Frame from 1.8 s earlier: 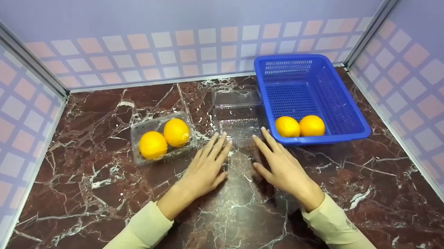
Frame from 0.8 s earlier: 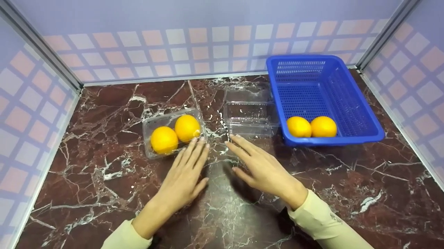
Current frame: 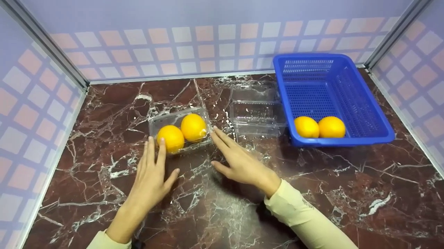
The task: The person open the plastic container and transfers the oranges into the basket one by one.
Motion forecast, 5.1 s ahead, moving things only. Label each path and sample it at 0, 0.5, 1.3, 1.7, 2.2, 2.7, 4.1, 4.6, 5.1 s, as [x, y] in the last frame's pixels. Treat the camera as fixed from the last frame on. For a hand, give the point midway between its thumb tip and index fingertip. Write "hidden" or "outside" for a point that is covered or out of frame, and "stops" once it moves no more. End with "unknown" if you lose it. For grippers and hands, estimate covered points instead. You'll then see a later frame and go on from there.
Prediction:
clear plastic clamshell container: [180, 131] [180, 132] [200, 141] stops
orange: [170, 139] [171, 139] [187, 147] stops
orange: [194, 127] [194, 128] [213, 138] stops
left hand: [168, 152] [169, 152] [184, 159] [185, 160] [178, 156] [169, 161] [175, 162] stops
right hand: [208, 145] [206, 150] [225, 160] [227, 161] [226, 157] [211, 161] [193, 158] stops

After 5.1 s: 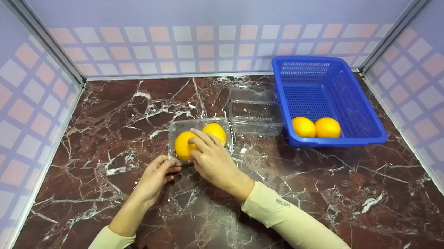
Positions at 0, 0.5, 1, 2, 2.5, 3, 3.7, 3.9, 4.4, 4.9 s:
left hand: [173, 159] [174, 159] [165, 164] [198, 156] [208, 156] [209, 156] [210, 155] [210, 155] [211, 151] [200, 148]
right hand: [191, 155] [191, 155] [197, 150] [234, 149] [229, 155] stops

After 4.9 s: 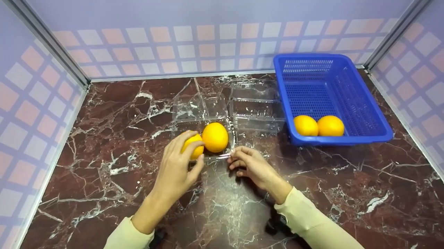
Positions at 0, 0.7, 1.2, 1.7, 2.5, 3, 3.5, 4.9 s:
orange: [191, 145] [191, 145] [192, 147] [195, 153] stops
left hand: [200, 147] [185, 147] [185, 150] [186, 155] [182, 166] [186, 176] [192, 183] [193, 182]
right hand: [228, 152] [230, 153] [231, 154] [235, 157] [210, 162] [193, 152] [188, 152] [187, 154]

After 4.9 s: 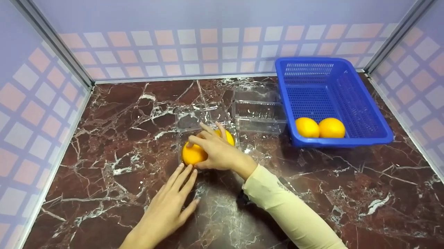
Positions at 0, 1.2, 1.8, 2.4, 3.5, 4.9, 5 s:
orange: [196, 154] [195, 150] [215, 126] [261, 106] [310, 96] [301, 106] [301, 106]
right hand: [190, 154] [187, 150] [209, 123] [253, 101] [305, 86] [295, 97] [295, 97]

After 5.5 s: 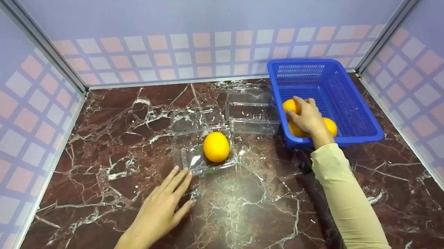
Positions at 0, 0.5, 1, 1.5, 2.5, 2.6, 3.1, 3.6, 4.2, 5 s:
right hand: [288, 100] [289, 101] [289, 100] [292, 93] [239, 117] [235, 122] [213, 143] [209, 147] [204, 147] [204, 149]

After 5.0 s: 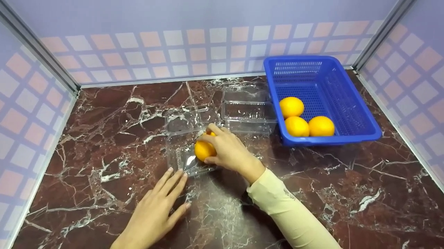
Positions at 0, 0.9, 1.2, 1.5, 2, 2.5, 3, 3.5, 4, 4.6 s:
orange: [207, 147] [207, 147] [205, 148] [204, 151] [203, 150] [203, 148] [223, 131] [265, 112] [286, 107] [317, 102]
right hand: [199, 149] [198, 148] [195, 147] [193, 150] [192, 151] [192, 146] [214, 130] [253, 111] [277, 105] [310, 95]

